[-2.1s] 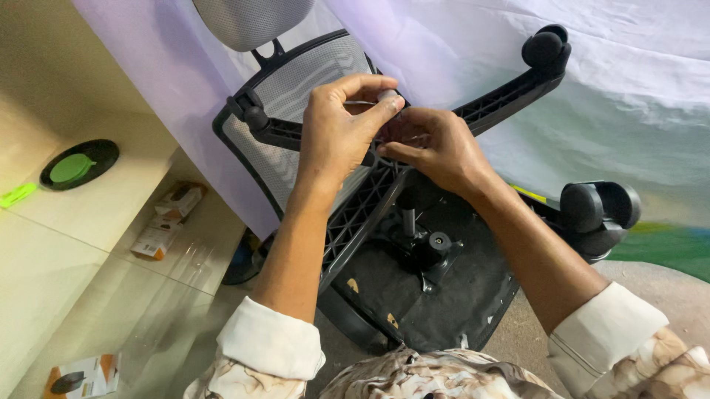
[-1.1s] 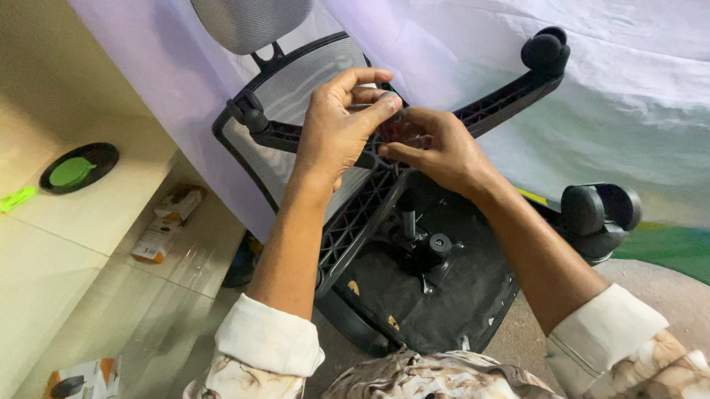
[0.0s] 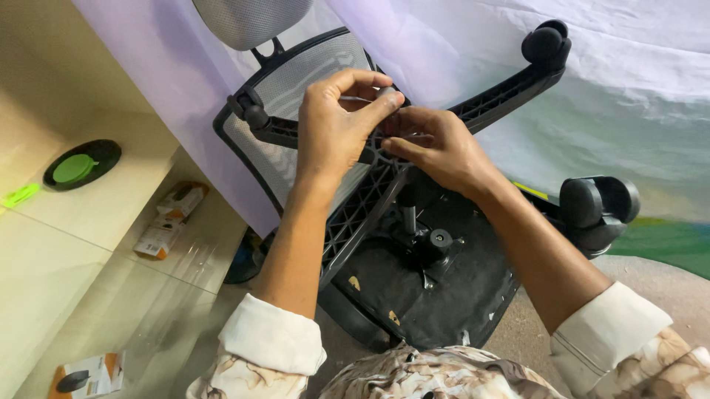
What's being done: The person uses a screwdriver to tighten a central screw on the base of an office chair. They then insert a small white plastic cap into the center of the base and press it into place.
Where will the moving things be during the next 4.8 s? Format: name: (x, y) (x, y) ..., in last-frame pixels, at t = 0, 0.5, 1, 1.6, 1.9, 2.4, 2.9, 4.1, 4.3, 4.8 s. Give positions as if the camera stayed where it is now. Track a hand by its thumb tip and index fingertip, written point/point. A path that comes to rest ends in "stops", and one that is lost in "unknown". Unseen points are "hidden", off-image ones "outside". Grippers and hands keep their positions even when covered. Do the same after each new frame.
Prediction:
red-handled screwdriver with grey cap: (388, 111) (390, 109) (389, 111) (395, 111) (395, 110) (396, 114) (395, 112) (408, 95) (407, 95) (392, 99)
left hand: (399, 98)/(391, 84) (400, 102)/(393, 92) (403, 96)/(394, 97) (404, 94)/(403, 87) (404, 93)/(400, 78) (397, 95)/(395, 79) (398, 94)/(400, 82) (421, 82)/(412, 72) (417, 76)/(415, 65) (398, 85)/(396, 72)
right hand: (386, 144)/(383, 127) (382, 146)/(392, 131) (386, 148)/(391, 134) (386, 147)/(390, 134) (390, 146)/(387, 129) (391, 147)/(387, 134) (394, 144)/(385, 129) (409, 129)/(410, 111) (401, 127)/(412, 112) (385, 129)/(387, 110)

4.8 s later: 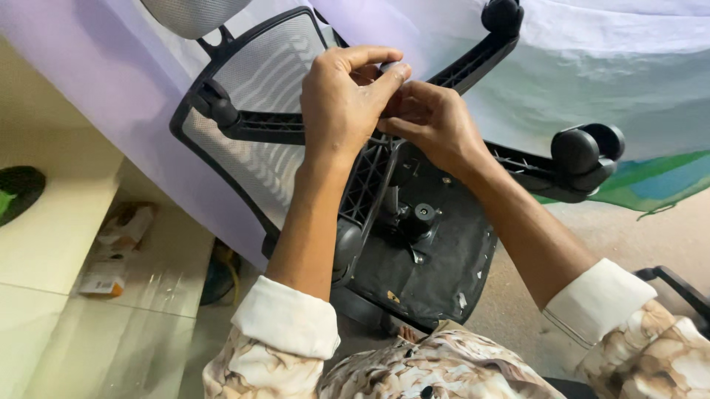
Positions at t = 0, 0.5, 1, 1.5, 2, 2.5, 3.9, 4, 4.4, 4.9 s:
red-handled screwdriver with grey cap: (390, 88) (396, 99) (398, 100) (402, 98) (405, 98) (401, 99) (390, 99) stops
left hand: (400, 72)/(394, 58) (417, 85)/(416, 74) (410, 84)/(413, 68) (418, 84)/(418, 70) (418, 88)/(407, 69) (416, 85)/(406, 64) (396, 87)/(396, 68) (397, 86)/(404, 69) (401, 85)/(396, 64) (396, 88)/(394, 70)
right hand: (384, 121)/(381, 99) (398, 131)/(386, 113) (408, 131)/(392, 113) (403, 133)/(389, 109) (402, 136)/(387, 125) (397, 147)/(394, 131) (394, 127)/(386, 104) (390, 133)/(391, 112) (391, 134)/(385, 114) (393, 132)/(382, 119)

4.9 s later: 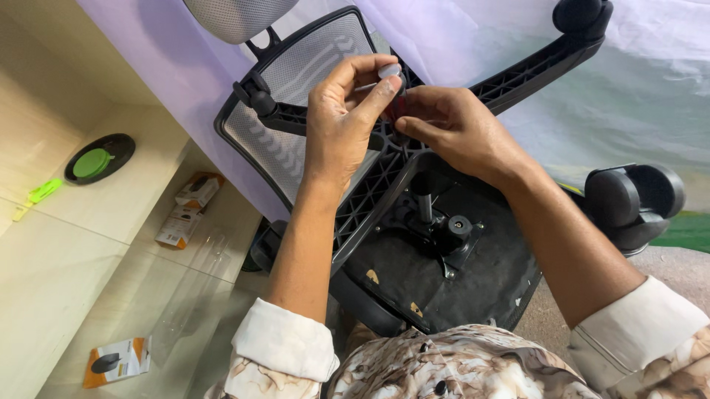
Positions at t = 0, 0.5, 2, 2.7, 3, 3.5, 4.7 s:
left hand: (395, 80)/(397, 62) (400, 78)/(392, 60) (407, 80)/(397, 61) (397, 73)/(397, 61) (406, 75)/(396, 63) (410, 77)/(395, 65) (398, 73)/(393, 58)

